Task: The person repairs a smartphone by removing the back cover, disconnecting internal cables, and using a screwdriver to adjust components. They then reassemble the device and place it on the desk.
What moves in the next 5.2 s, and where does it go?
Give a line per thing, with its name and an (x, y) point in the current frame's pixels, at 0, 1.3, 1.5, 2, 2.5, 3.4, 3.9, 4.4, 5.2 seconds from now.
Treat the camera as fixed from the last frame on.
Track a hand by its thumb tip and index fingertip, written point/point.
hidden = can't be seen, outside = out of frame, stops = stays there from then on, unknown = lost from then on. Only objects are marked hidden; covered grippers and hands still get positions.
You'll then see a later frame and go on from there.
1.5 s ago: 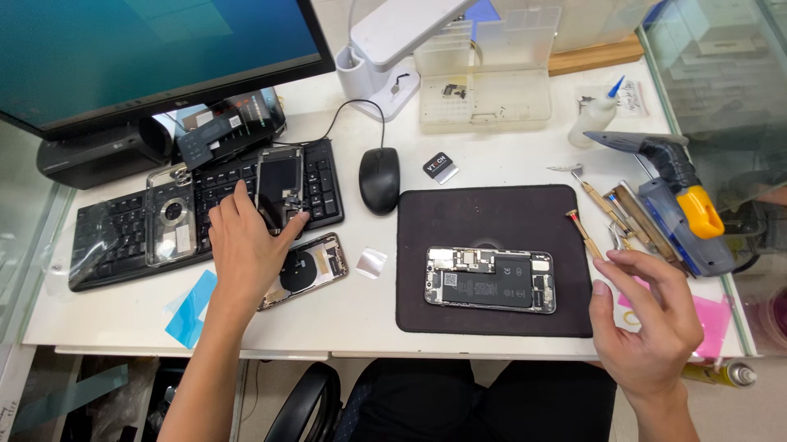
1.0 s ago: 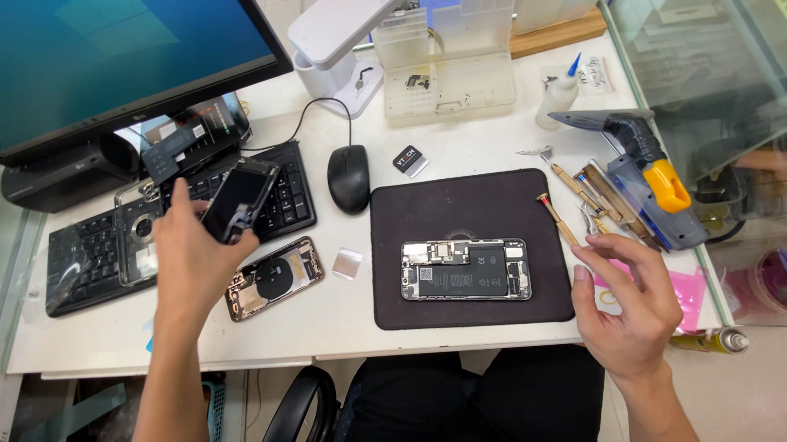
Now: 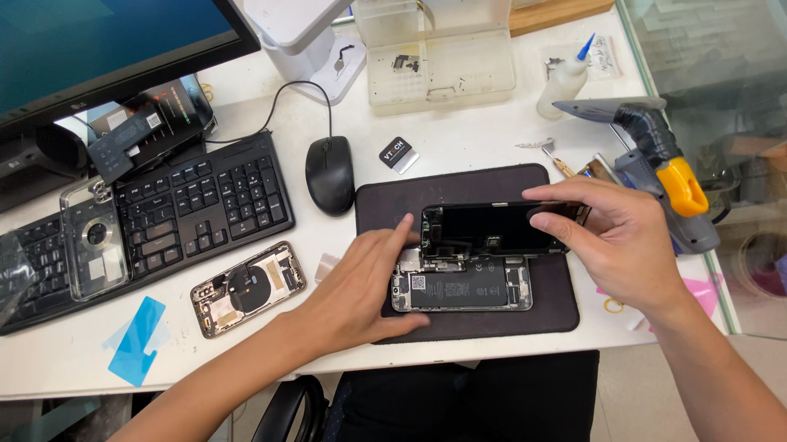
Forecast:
black phone display panel: (498, 231) (455, 233) (452, 228) (453, 230) (454, 200) (454, 207) stops
open phone body with battery: (461, 284) (478, 303) stops
left hand: (425, 326)/(407, 213) (409, 229)/(423, 201) (413, 236)/(417, 227) (415, 228)/(423, 224) (404, 220)/(409, 205) (416, 227)/(414, 214) stops
right hand: (540, 222)/(535, 195) (525, 202)/(504, 184) (525, 196)/(503, 177) (530, 190)/(501, 170) (468, 252)/(447, 226) (452, 266)/(436, 240) (450, 267)/(435, 243) (448, 262)/(437, 239) (453, 261)/(433, 235)

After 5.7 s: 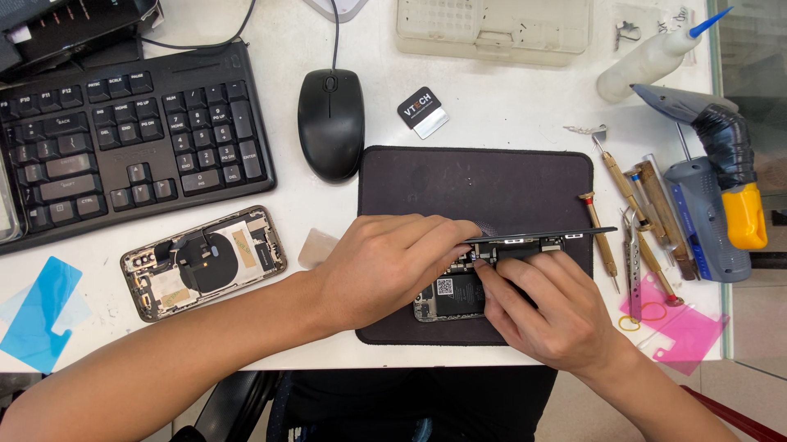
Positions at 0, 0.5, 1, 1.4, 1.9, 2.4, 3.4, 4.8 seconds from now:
black phone display panel: (525, 238) (526, 242) (525, 249) (522, 248) (522, 247) (518, 241) (518, 256) (519, 241)
left hand: (464, 251)/(471, 233) (466, 261)/(473, 238) (459, 268)/(471, 239) (461, 267)/(468, 242) (460, 263)/(468, 237) (463, 260)/(465, 237) (454, 270)/(465, 244) (462, 257)/(465, 239)
right hand: (492, 283)/(482, 259) (486, 286)/(481, 259) (481, 289)/(466, 268) (478, 296)/(462, 269) (487, 296)/(471, 268) (476, 297)/(465, 267) (476, 291)/(461, 268) (474, 287)/(460, 265)

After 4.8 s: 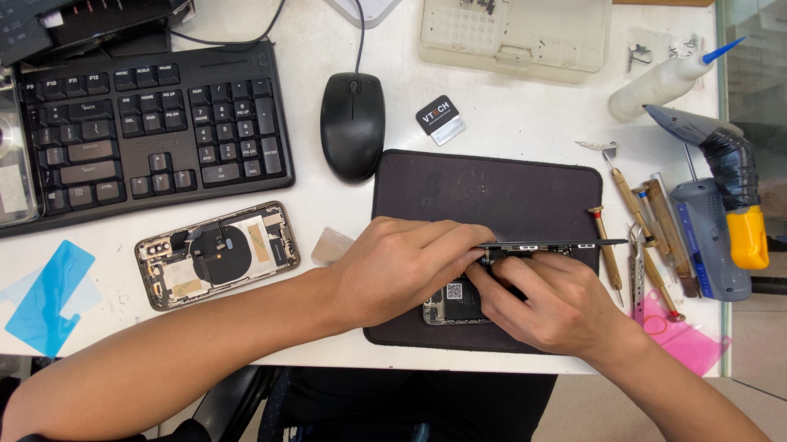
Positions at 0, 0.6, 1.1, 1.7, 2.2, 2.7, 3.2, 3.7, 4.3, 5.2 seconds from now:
black phone display panel: (537, 244) (537, 244) (534, 242) (533, 244) (532, 244) (531, 244) (528, 249) (524, 253) (528, 259) (532, 256)
left hand: (480, 257)/(483, 240) (480, 260)/(483, 237) (479, 258)/(482, 236) (477, 258)/(482, 238) (477, 257)/(480, 237) (475, 259)/(481, 239) (471, 263)/(482, 238) (460, 269)/(476, 241) (465, 276)/(481, 249) (462, 270)/(483, 242)
right hand: (487, 289)/(474, 267) (492, 288)/(476, 264) (493, 288)/(479, 264) (484, 292)/(472, 267) (487, 292)/(475, 267) (488, 292)/(477, 265) (478, 290)/(476, 270) (476, 292)/(471, 269) (526, 305)/(511, 284) (524, 295)/(512, 276)

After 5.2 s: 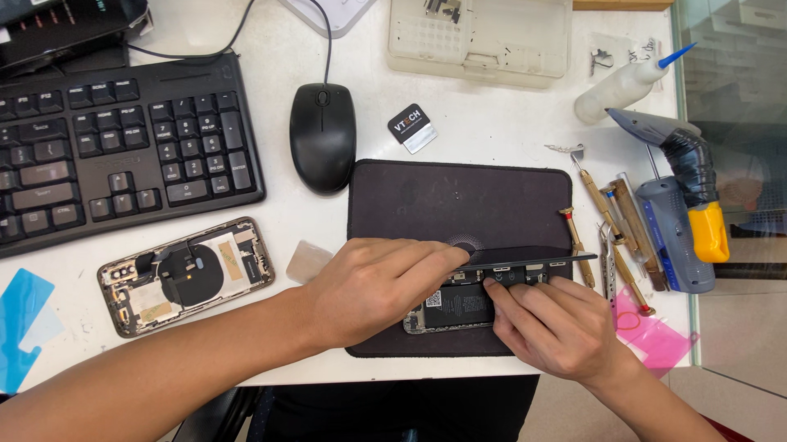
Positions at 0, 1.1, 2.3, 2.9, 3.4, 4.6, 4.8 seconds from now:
black phone display panel: (507, 260) (513, 252) (511, 243) (509, 245) (509, 245) (521, 261) (524, 263)
left hand: (440, 277)/(459, 249) (447, 271)/(463, 243) (446, 265)/(461, 240) (442, 269)/(459, 239) (445, 270)/(460, 240) (462, 279)/(468, 261) (461, 281)/(471, 263)
right hand: (503, 298)/(490, 280) (512, 290)/(500, 274) (502, 301)/(490, 272) (506, 291)/(497, 275) (499, 301)/(490, 272) (598, 312)/(583, 297) (568, 331)/(551, 306)

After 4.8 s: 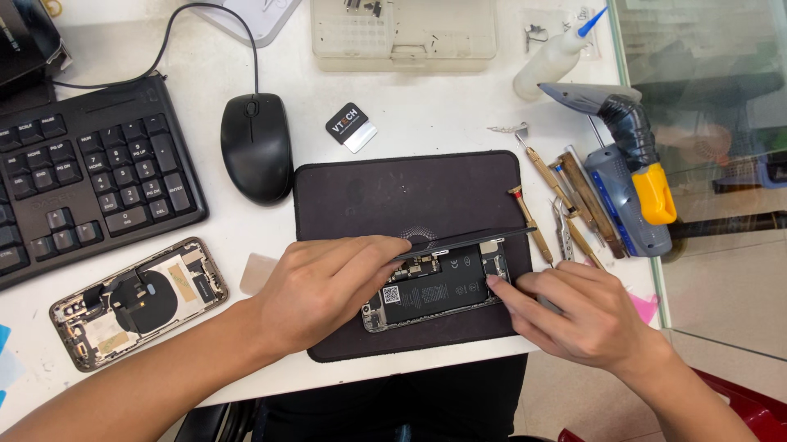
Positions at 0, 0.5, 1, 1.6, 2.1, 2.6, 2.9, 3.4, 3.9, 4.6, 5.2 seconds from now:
black phone display panel: (453, 241) (455, 251) (453, 284) (417, 326) (405, 300) (405, 274) (397, 284) (402, 318) (408, 318) stops
left hand: (395, 266)/(400, 247) (395, 274)/(401, 255) (408, 322)/(409, 283) (405, 368)/(408, 281) (392, 357)/(388, 266) (389, 344)/(389, 255) (377, 352)/(377, 255) (390, 366)/(396, 271) stops
right hand: (520, 303)/(497, 280) (463, 307)/(442, 274) (536, 320)/(518, 306) (438, 369)/(389, 262) (425, 327)/(376, 210) (434, 283)/(386, 180) (431, 305)/(396, 187) (434, 357)/(382, 221) (437, 362)/(386, 222) (437, 359)/(389, 218) (435, 361)/(385, 223)

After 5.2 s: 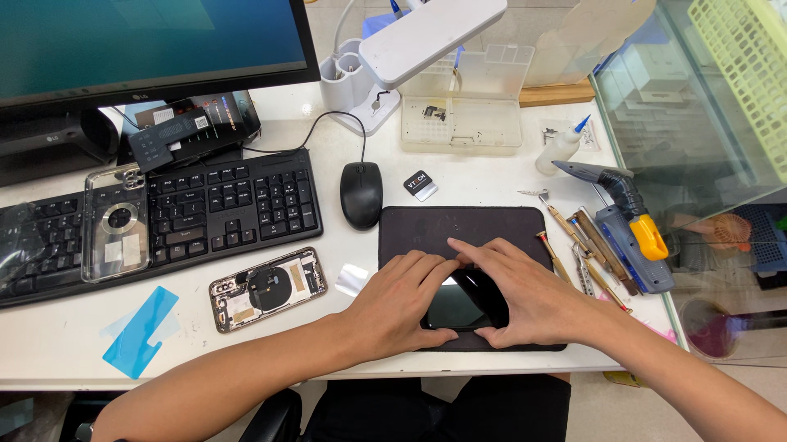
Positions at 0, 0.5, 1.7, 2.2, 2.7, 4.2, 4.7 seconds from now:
black phone display panel: (462, 300) (461, 302) (462, 301) (462, 302) (462, 302) (494, 257) (492, 258)
left hand: (450, 341)/(457, 263) (450, 342)/(459, 263) (451, 343)/(458, 265) (449, 343)/(458, 265) (450, 342)/(454, 267) (467, 331)/(491, 271) (465, 328)/(487, 270)
right hand: (481, 340)/(448, 237) (482, 342)/(449, 238) (482, 342)/(450, 240) (483, 344)/(449, 241) (481, 340)/(457, 255) (498, 265)/(478, 237) (517, 222)/(504, 192)

